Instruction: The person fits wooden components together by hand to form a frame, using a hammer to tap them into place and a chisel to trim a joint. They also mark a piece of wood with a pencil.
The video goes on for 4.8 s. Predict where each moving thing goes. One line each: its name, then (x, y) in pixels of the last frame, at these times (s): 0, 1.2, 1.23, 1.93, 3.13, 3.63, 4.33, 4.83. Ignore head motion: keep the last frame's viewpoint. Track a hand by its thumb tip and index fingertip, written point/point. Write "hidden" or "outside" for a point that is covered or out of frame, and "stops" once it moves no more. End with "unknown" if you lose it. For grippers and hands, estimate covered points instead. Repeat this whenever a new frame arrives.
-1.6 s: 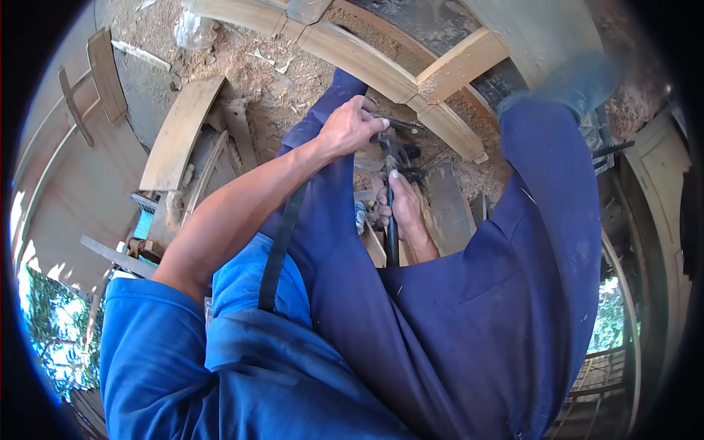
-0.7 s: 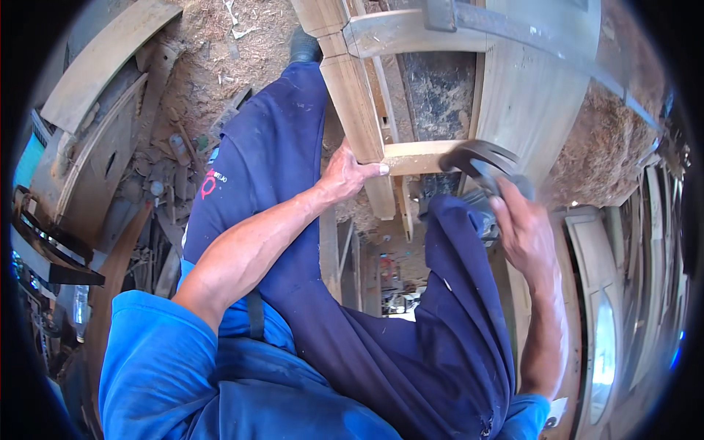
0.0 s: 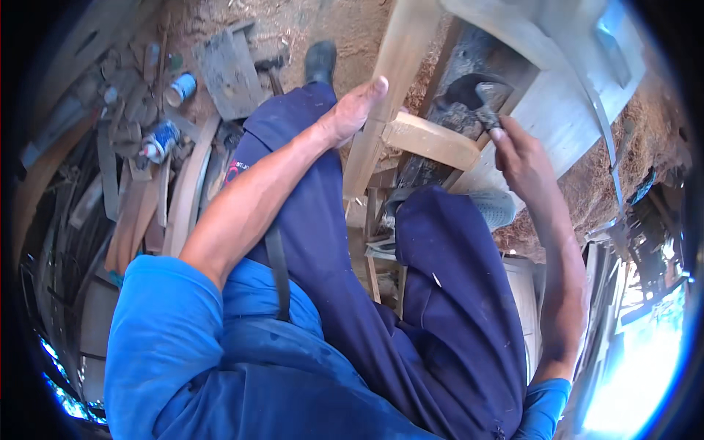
claw hammer with dark handle: (491, 121) (455, 123) (456, 123) (518, 153) (532, 185) (524, 179) stops
long carved wooden leg: (403, 55) (395, 74) (396, 74) (374, 71) (409, 75) (386, 68) (375, 43) (392, 38)
left hand: (379, 86)/(395, 102) (363, 109)/(389, 135) (363, 109)/(389, 134) (349, 80)/(386, 89) (385, 133)/(390, 114) (382, 131)/(384, 116) (377, 122)/(377, 104) (426, 50)/(414, 49)
right hand: (491, 131)/(491, 136) (464, 133)/(469, 137) (463, 131)/(468, 133) (507, 165)/(522, 155) (521, 186)/(536, 186) (517, 183)/(530, 176) (506, 187)/(520, 184) (512, 190)/(524, 188)

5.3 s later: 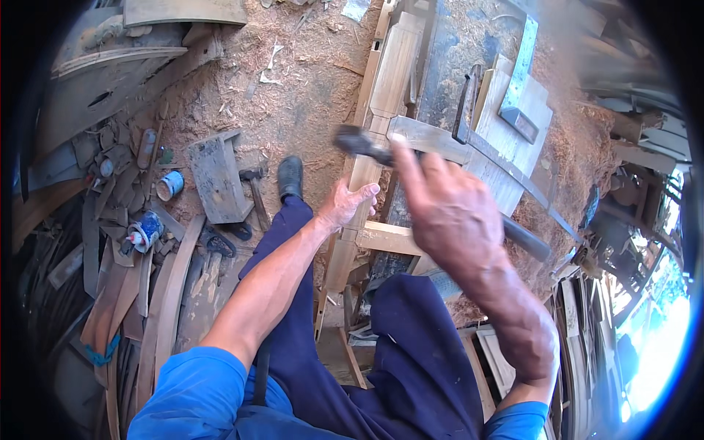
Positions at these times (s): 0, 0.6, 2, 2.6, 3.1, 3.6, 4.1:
claw hammer with dark handle: (424, 174) (363, 170) (469, 252) stops
long carved wooden leg: (367, 170) (383, 142) (342, 160) (342, 157) (335, 151) (338, 153) (342, 159)
left hand: (379, 186)/(376, 182) (388, 187)/(372, 163) (377, 99)/(377, 114) (373, 111)/(373, 102) (376, 111)/(372, 99) (345, 213)/(339, 198) (356, 226)/(348, 210)
right hand: (414, 182)/(404, 148) (330, 163)/(335, 148) (460, 260)/(471, 249) stops

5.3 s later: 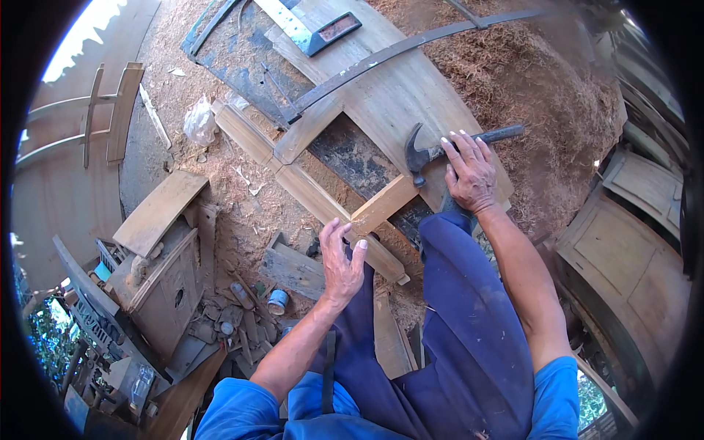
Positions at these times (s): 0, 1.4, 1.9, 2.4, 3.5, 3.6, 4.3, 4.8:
left hand: (362, 242)/(347, 226) (358, 313)/(339, 316) stops

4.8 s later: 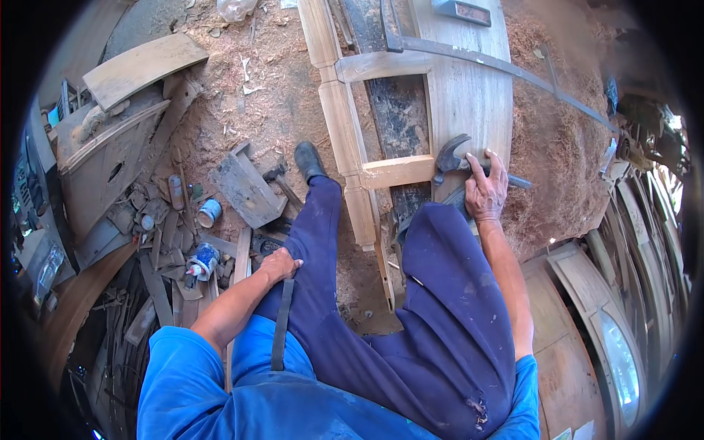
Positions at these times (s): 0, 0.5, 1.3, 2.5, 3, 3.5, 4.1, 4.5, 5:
claw hammer with dark handle: (475, 167) (475, 167) (475, 167) (475, 167) (475, 167) (475, 167) (471, 158) (475, 134) (477, 136)
left hand: (302, 261)/(283, 252) (363, 198)/(352, 184) (358, 178)/(353, 171) (347, 173)/(341, 185) (343, 179)/(339, 183) (345, 181)/(344, 182) (347, 178)/(341, 182) (322, 77)/(318, 75) (325, 72)/(324, 74)

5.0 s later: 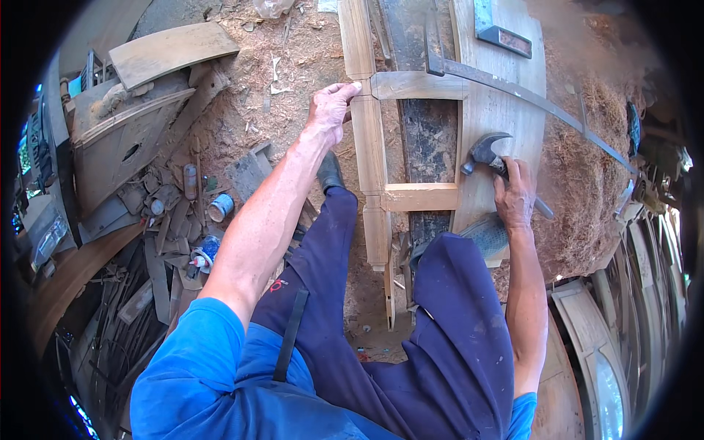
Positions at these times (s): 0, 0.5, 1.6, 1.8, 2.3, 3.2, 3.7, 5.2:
claw hammer with dark handle: (504, 170) hidden (455, 196) (411, 225) (418, 224) (503, 197) (503, 175) (503, 175)
long carved wooden leg: (368, 139) (372, 138) (368, 140) (365, 143) (364, 144) (299, 133) (439, 91) (443, 9)
left hand: (358, 84)/(357, 86) (361, 85)/(360, 86) (370, 89)/(377, 92) (368, 88)/(376, 94) (363, 88)/(369, 96) (281, 58)/(303, 76) outside/(449, 12) (388, 222)/(394, 198)

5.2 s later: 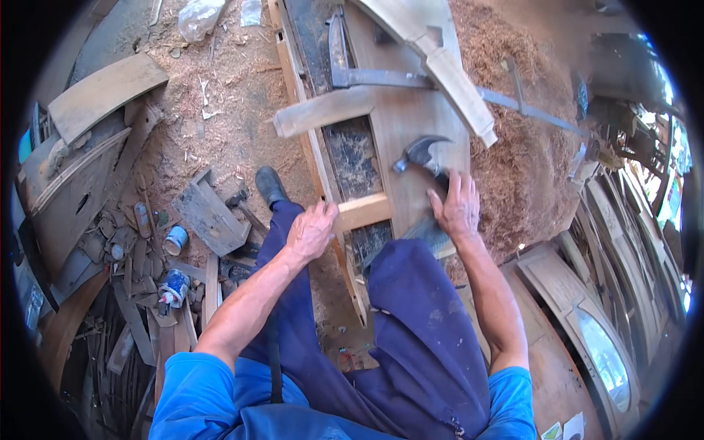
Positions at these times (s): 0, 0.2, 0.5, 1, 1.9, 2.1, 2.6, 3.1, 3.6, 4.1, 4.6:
claw hammer with dark handle: (442, 178) (440, 174) (374, 204) (313, 284) (290, 270) (275, 207) (249, 208) (260, 234) (269, 217) (259, 238) (421, 228)
short wooden rail with tenons: (362, 211) (361, 207) (352, 214) (329, 212) (310, 218) (308, 217) (313, 219) (316, 227) (312, 227) (330, 241) (300, 241)
left hand: (332, 232)/(333, 208) (332, 230)/(334, 207) (344, 233)/(335, 209) (328, 219)/(329, 204) (313, 227)/(309, 205) (312, 230)/(310, 216) (321, 228)/(319, 218) (323, 235)/(321, 225) (320, 239)/(315, 229) (336, 256)/(331, 246) (297, 271)/(297, 258)
right hand: (436, 188)/(453, 169) (444, 185)/(449, 173) (426, 205)/(420, 187) (381, 294)/(355, 265) (366, 279)/(349, 247) (348, 212)/(355, 186) (319, 207)/(323, 179) (330, 232)/(326, 207) (326, 239)/(319, 214) (327, 246)/(315, 221) (437, 254)/(450, 238)

